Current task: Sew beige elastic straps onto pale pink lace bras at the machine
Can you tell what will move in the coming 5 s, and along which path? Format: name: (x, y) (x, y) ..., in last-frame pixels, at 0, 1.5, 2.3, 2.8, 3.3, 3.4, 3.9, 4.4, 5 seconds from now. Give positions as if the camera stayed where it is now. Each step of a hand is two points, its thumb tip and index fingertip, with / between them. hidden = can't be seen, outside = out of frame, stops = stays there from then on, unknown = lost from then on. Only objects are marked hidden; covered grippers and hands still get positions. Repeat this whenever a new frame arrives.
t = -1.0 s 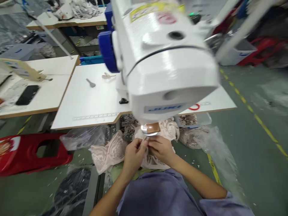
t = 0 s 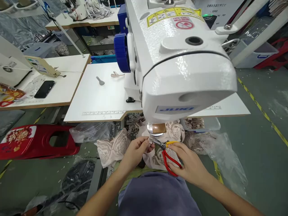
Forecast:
pale pink lace bra: (158, 158) (164, 154) (175, 145) (178, 144) (180, 144) (175, 140) (168, 139) (173, 146) (150, 157)
red and yellow scissors: (168, 153) hidden hidden hidden hidden (204, 98) stops
left hand: (152, 140)/(153, 145) (139, 137)/(143, 137) (158, 136)/(159, 131) (153, 131)/(153, 128) (153, 132)/(153, 127) (153, 132)/(152, 129) (154, 131)/(153, 130) (153, 144)/(157, 140) (167, 192)/(157, 192)

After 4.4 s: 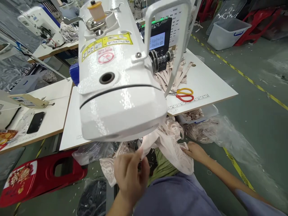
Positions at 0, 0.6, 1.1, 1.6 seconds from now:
pale pink lace bra: (170, 149) (150, 167) (160, 186) (156, 172)
left hand: (143, 158)/(146, 153) (173, 202)/(163, 204) (151, 163)/(147, 174) (153, 153)/(155, 161)
right hand: (180, 147)/(186, 153) (164, 104)/(167, 103) (164, 91)/(165, 92) (165, 159)/(162, 161)

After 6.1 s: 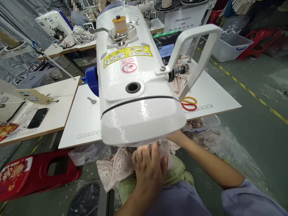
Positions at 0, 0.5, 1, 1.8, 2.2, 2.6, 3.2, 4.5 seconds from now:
pale pink lace bra: (165, 155) (164, 157) (163, 160) (159, 157) (159, 156) (160, 188) (138, 175) (142, 166)
beige elastic strap: hidden hidden hidden (158, 144) (155, 145) (157, 155) (75, 169) (146, 153)
left hand: (162, 153)/(156, 140) (159, 153)/(155, 137) (148, 154)/(142, 142) (151, 148)/(141, 142) (148, 150)/(140, 143) (158, 169)/(158, 176) (45, 153)/(54, 165) unknown

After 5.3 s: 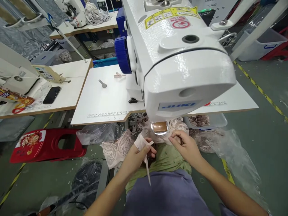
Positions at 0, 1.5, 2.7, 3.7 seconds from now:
pale pink lace bra: (141, 144) (150, 143) (155, 144) (148, 131)
beige elastic strap: (147, 165) (165, 146) (168, 149) hidden
left hand: (153, 145)/(154, 144) (160, 146)/(160, 145) (167, 145)/(166, 145) (157, 144)/(160, 130)
right hand: (168, 139)/(169, 141) (164, 147)/(163, 149) (166, 145)/(167, 148) (166, 127)/(176, 124)

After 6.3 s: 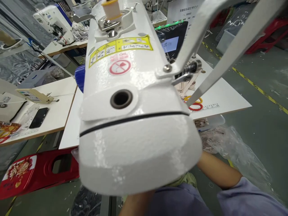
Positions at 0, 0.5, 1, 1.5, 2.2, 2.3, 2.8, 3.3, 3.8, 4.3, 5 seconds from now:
pale pink lace bra: hidden hidden (156, 157) (156, 168) (144, 166) (143, 165) (145, 155) (142, 158) (138, 157) (136, 156) (135, 155)
red and yellow scissors: (194, 104) (194, 104) (194, 104) (194, 104) (194, 104) (194, 104) (194, 104) (179, 136) (156, 183) (162, 185) (150, 184)
beige elastic strap: hidden hidden hidden (165, 156) (153, 163) (150, 163) (152, 159) (139, 176) (140, 174) (140, 162) (137, 161)
left hand: (157, 157)/(151, 140) (152, 158)/(147, 140) (155, 160)/(140, 143) (172, 205)/(176, 185) (149, 166)/(149, 175) (148, 165)/(150, 175) (149, 161)/(147, 172) (143, 160)/(145, 168) (143, 161)/(147, 170) (138, 162)/(140, 169) (138, 161)/(140, 168)

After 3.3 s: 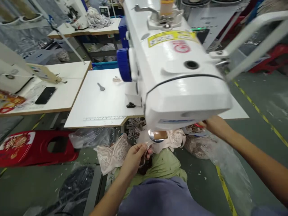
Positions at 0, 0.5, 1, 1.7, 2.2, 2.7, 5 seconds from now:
pale pink lace bra: (148, 143) (143, 142) (142, 141) (141, 140) (142, 139) (144, 140) hidden
red and yellow scissors: (187, 128) (162, 160) (166, 163) (156, 161) (170, 159) hidden hidden
beige elastic strap: (144, 157) (144, 156) (145, 146) (143, 145) (141, 145) (153, 155) hidden
left hand: (150, 143)/(149, 153) (149, 145)/(150, 154) (144, 145)/(144, 152) (145, 144)/(144, 152) (142, 144)/(140, 153) (154, 156)/(153, 164) (155, 150)/(157, 135)

